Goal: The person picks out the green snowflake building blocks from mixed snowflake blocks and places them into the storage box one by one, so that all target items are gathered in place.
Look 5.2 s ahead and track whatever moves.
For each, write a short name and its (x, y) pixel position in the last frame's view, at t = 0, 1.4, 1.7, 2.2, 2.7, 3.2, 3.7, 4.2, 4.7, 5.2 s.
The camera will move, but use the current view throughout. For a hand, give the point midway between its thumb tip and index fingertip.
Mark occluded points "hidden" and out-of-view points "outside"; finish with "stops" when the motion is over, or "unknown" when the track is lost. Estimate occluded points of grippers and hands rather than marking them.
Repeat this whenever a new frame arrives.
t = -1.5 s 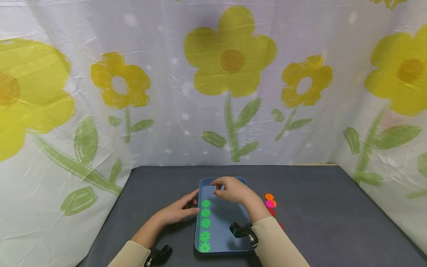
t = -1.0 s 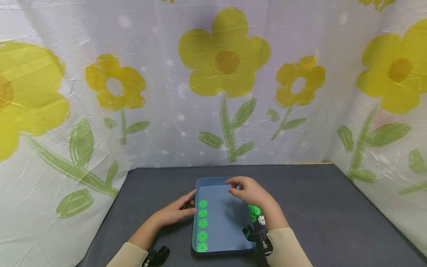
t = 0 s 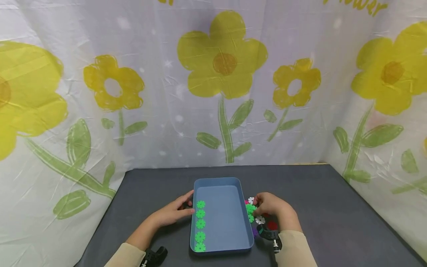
green snowflake block: (252, 209) (255, 199) (255, 193) (241, 182) (223, 180) (209, 186) (202, 191) (200, 194) stops
right hand: (248, 209) (250, 200) (249, 194) (235, 183) (217, 181) (204, 185) (197, 191) (195, 192) (198, 192) (203, 191)

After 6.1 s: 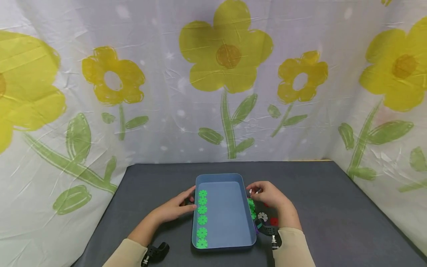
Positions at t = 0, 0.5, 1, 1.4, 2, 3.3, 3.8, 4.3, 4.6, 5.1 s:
green snowflake block: (252, 207) (252, 207) (252, 200) (250, 196) (253, 196) (221, 179) (211, 182) (206, 186) stops
right hand: (243, 192) (244, 203) (245, 200) (245, 196) (247, 196) (214, 179) (204, 182) (202, 186) (201, 185) (203, 180)

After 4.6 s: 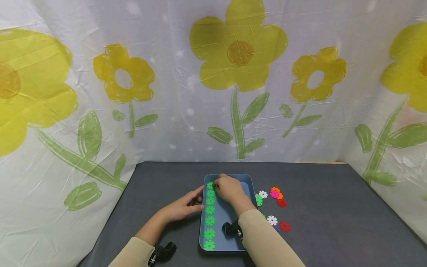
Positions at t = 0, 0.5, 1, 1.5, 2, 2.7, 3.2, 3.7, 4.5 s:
green snowflake block: (259, 199) (259, 199) (259, 199) (259, 199) (259, 199) (259, 200) (262, 196) (257, 188) (230, 214)
right hand: (209, 185) (211, 180) (217, 180) (234, 181) (250, 188) (252, 200) (256, 197) (250, 189) (224, 215)

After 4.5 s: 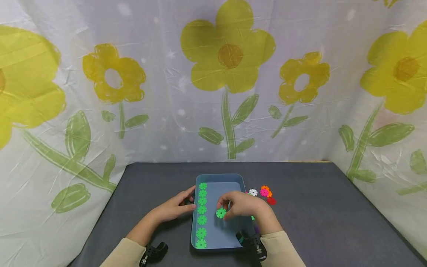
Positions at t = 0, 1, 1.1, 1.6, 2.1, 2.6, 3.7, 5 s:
green snowflake block: (221, 213) (214, 242) stops
green snowflake block: (250, 198) (250, 198) (250, 198) (250, 198) (250, 198) (250, 198) (250, 197) (241, 186)
right hand: (215, 213) (212, 235) (212, 236) (212, 215) (228, 195) (245, 187) (244, 196) (235, 186)

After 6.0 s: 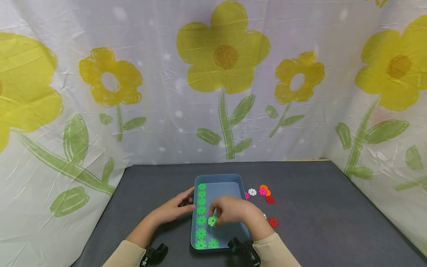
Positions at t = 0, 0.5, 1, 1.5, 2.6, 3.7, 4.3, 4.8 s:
green snowflake block: (212, 221) (213, 229) stops
green snowflake block: (252, 215) (252, 215) (252, 215) (252, 215) (252, 215) (252, 215) (251, 211) (250, 202)
right hand: (208, 220) (209, 228) (209, 228) (210, 220) (245, 203) (244, 204) (245, 211) (247, 203)

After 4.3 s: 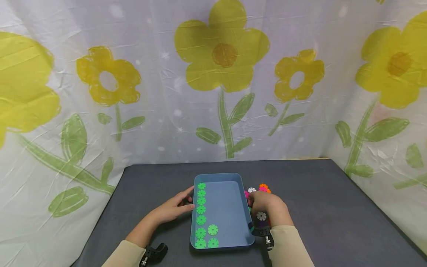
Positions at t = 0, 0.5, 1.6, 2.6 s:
green snowflake block: (251, 211) (250, 202) (230, 189) (211, 213)
right hand: (244, 210) (246, 202) (227, 191) (207, 212)

